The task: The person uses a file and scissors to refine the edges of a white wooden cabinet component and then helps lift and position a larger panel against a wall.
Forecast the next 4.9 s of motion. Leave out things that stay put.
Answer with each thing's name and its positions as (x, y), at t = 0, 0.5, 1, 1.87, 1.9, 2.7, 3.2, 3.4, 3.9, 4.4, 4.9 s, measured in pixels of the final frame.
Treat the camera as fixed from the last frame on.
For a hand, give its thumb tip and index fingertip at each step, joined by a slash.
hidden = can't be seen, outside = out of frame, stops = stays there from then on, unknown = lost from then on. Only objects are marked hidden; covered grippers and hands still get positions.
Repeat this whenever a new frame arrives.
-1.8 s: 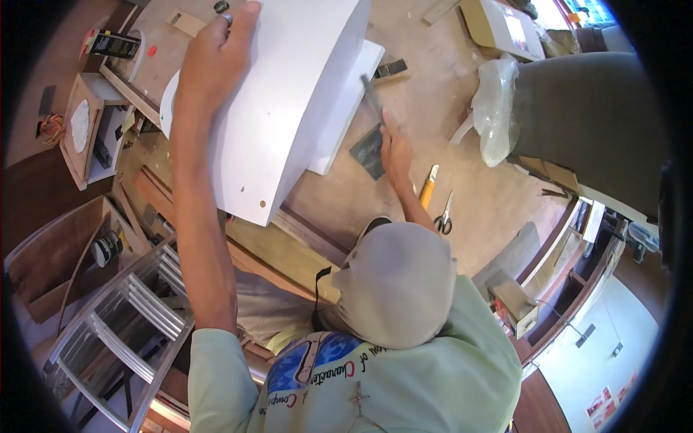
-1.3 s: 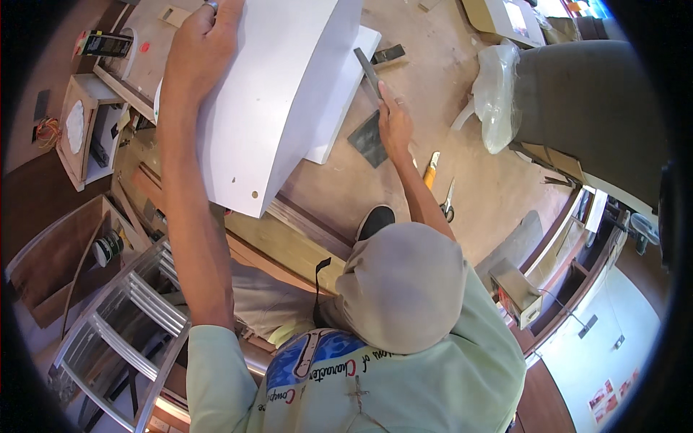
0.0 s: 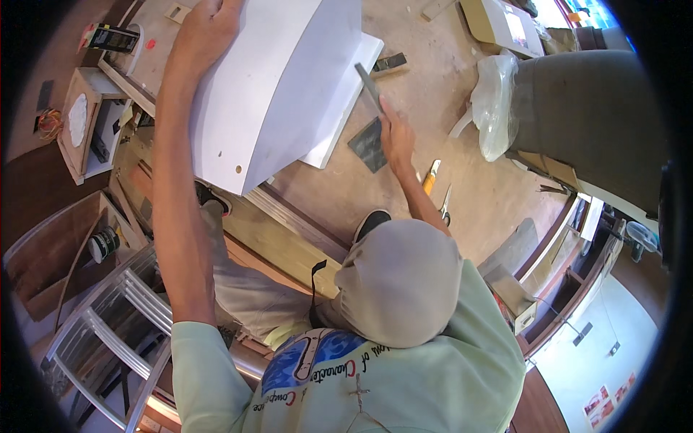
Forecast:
flat metal file with wooden handle: (376, 95) (365, 121) (378, 99) (359, 130) (359, 140) (367, 142) (367, 113) (362, 142) (366, 136) (356, 127) (357, 155)
left hand: outside/(231, 10) outside outside outside outside outside outside outside outside outside outside
right hand: (382, 121)/(381, 102) (376, 138)/(375, 119) (387, 122)/(387, 102) (373, 152)/(371, 133) (370, 155)/(368, 136) (375, 161)/(374, 143) (378, 142)/(375, 123) (374, 157)/(372, 138) (378, 156)/(374, 138) (368, 149)/(364, 129) (367, 173)/(364, 155)

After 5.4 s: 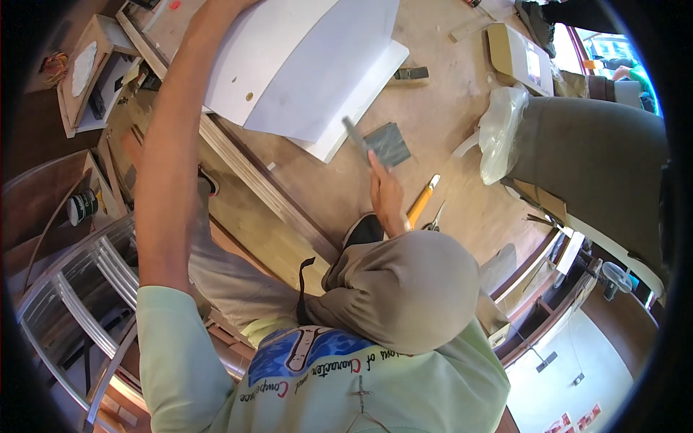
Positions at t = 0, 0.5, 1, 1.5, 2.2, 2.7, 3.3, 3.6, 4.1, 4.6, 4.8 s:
flat metal file with wooden handle: (365, 148) (359, 147) (356, 172) (360, 149) (347, 165) (345, 185) (349, 170) (350, 165) (347, 183) (346, 160) (349, 182)
right hand: (374, 172)/(372, 153) (369, 170)/(367, 150) (367, 194)/(364, 176) (371, 172)/(368, 151) (362, 188)/(357, 166) (359, 206)/(353, 186) (363, 191)/(357, 172) (364, 188)/(358, 167) (362, 201)/(355, 183) (362, 183)/(357, 161) (364, 202)/(359, 182)

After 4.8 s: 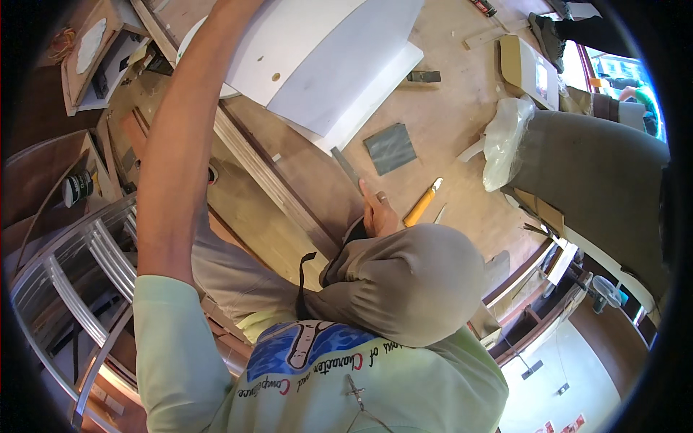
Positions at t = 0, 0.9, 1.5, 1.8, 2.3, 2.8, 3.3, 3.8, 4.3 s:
flat metal file with wooden handle: (356, 179) (398, 136) (405, 148) stops
right hand: (368, 199)/(364, 179) (396, 156)/(402, 139) (353, 163)/(341, 150) (351, 160)/(339, 148) (340, 152)/(335, 149) (380, 132)/(370, 111) (374, 110)/(372, 108) (380, 101)/(378, 101) (368, 116)/(366, 115)

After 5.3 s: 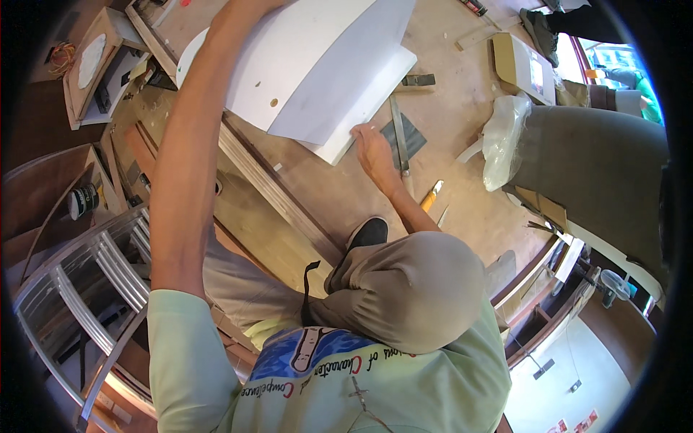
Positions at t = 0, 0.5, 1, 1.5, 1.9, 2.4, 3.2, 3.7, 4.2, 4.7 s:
flat metal file with wooden handle: (402, 148) (402, 148) (402, 148) (402, 148) (402, 148) (402, 148) (402, 144) (402, 140) (395, 123) (384, 144)
right hand: (359, 132)/(356, 131) (372, 118)/(369, 115) (369, 136)/(365, 116) (365, 138)/(363, 126) (381, 105)/(380, 103) (383, 102)/(380, 103) (398, 148)/(410, 141) (401, 159)/(407, 138) (399, 142)/(398, 122) (391, 162)/(389, 143)

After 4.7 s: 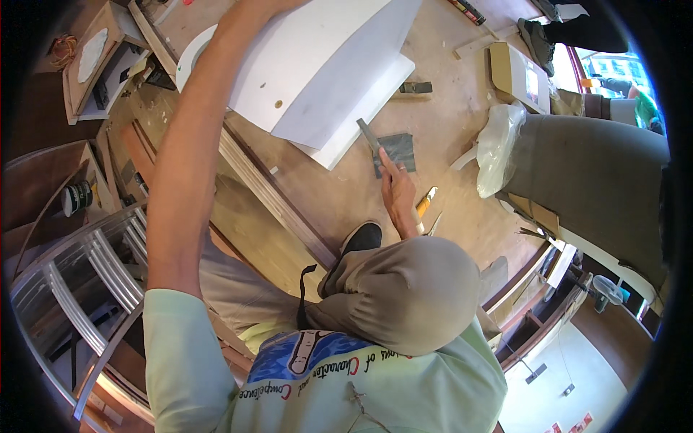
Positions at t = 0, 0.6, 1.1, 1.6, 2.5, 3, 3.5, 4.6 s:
flat metal file with wooden handle: (378, 149) (390, 109) (400, 121) (413, 87) (422, 97) (426, 175) (430, 185) (430, 185)
dark grey sandpaper piece: (395, 154) (395, 154) (395, 154) (395, 154) (395, 154) (395, 154) (396, 153) (390, 136)
right hand: (384, 167)/(383, 149) (391, 127)/(392, 109) (402, 141)/(403, 122) (415, 105)/(417, 88) (423, 113)/(429, 98) (415, 184)/(427, 170) (403, 159)/(407, 149) (401, 146)/(381, 128)

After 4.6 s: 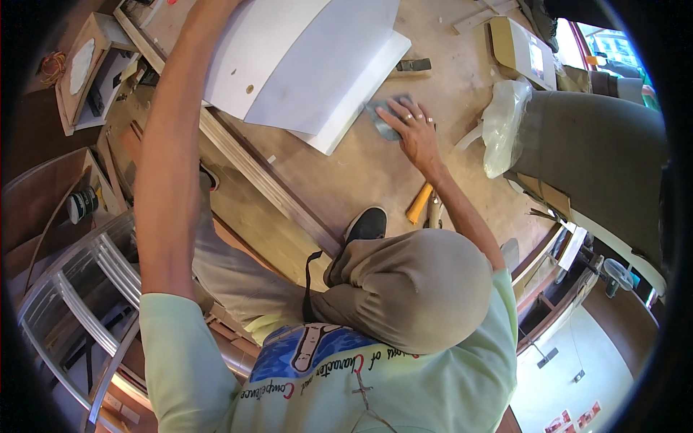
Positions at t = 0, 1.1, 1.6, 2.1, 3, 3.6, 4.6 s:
dark grey sandpaper piece: (390, 117) (355, 123) (372, 113) (344, 134) (365, 127) (462, 67) (446, 110)
right hand: (402, 128)/(380, 109) (352, 150)/(334, 123) (370, 136)/(350, 109) (350, 158)/(324, 138) (364, 153)/(343, 131) (473, 69)/(487, 30) (457, 107)/(465, 84)

